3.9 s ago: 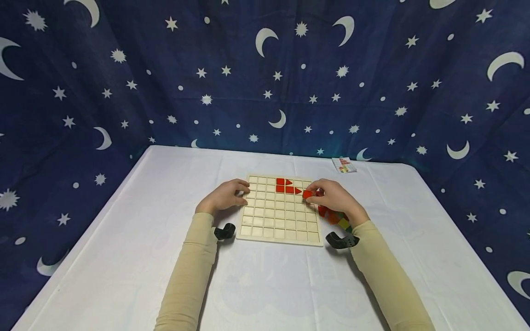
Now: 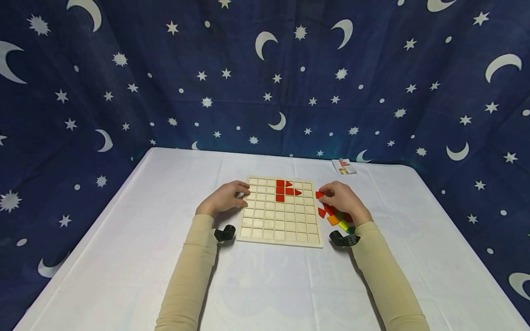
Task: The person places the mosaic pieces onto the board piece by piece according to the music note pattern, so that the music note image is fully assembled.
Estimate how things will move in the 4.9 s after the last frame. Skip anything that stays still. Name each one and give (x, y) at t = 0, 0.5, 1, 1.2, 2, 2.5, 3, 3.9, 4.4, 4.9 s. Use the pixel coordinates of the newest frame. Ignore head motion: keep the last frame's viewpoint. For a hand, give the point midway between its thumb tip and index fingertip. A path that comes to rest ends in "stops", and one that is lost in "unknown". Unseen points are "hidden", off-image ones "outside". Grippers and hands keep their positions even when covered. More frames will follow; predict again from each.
red square tile: (320, 195) (320, 193) (310, 192) (303, 193) (290, 199) stops
right hand: (322, 196) (321, 194) (311, 192) (305, 194) (291, 200) (291, 200) (321, 193) (326, 207) stops

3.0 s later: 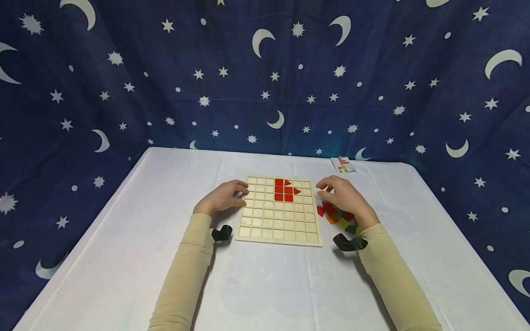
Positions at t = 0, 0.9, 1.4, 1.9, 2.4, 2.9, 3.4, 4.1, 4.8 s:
red triangle tile: (325, 205) (324, 203) (324, 200) (325, 199) (310, 196) (298, 197) (297, 198) (297, 199) (301, 198)
right hand: (320, 192) (325, 206) (325, 203) (324, 202) (309, 200) (299, 200) (299, 199) (299, 199) (303, 195)

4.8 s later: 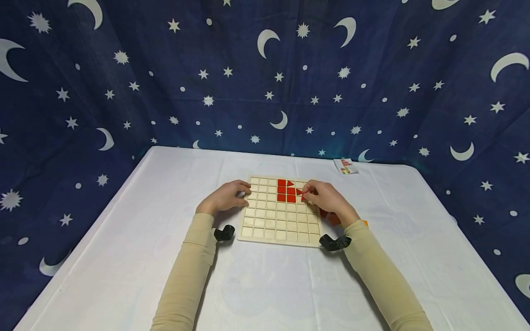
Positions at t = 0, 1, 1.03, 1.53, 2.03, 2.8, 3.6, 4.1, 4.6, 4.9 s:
red triangle tile: (304, 199) (321, 199) stops
red square tile: hidden (332, 203) (331, 202) (331, 200) (307, 196) (300, 199) stops
right hand: (306, 196) (331, 207) (331, 207) (331, 202) (307, 199) (303, 200) (325, 200) stops

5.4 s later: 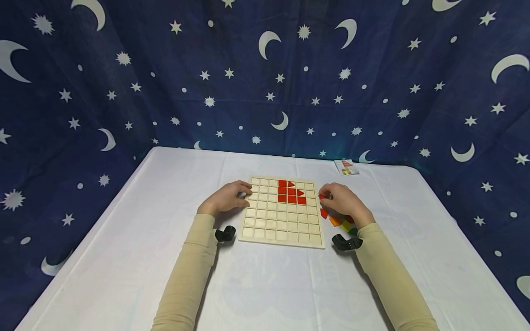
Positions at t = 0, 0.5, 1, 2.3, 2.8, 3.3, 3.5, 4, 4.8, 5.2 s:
red triangle tile: (322, 197) (311, 200) stops
orange square tile: (335, 222) (335, 222) (335, 222) (335, 222) (334, 215) (332, 214) (330, 207) (284, 205) stops
right hand: (322, 200) (313, 203) (312, 202) (345, 218) (336, 219) (335, 215) (331, 210) (287, 207) (300, 203) (340, 210)

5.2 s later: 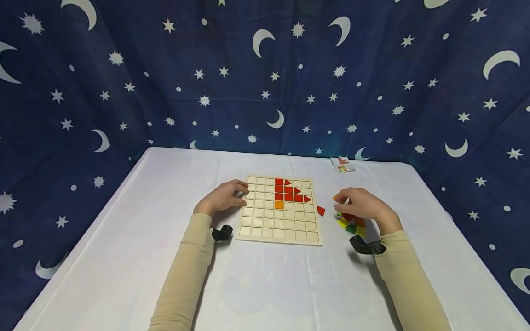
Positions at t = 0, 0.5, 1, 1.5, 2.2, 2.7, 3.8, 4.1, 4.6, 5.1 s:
light green square tile: (340, 213) (334, 210) (330, 207) (315, 201) (278, 212) stops
right hand: (337, 207) (335, 212) (331, 209) (315, 203) (279, 214) (280, 215) (348, 209) (338, 203) (335, 204) (329, 202)

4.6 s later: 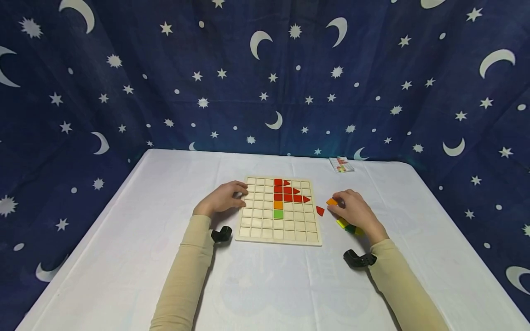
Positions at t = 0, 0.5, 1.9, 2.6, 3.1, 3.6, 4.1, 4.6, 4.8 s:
orange square tile: (332, 202) (327, 201) (278, 224) stops
right hand: (334, 204) (328, 202) (292, 217) (324, 215) stops

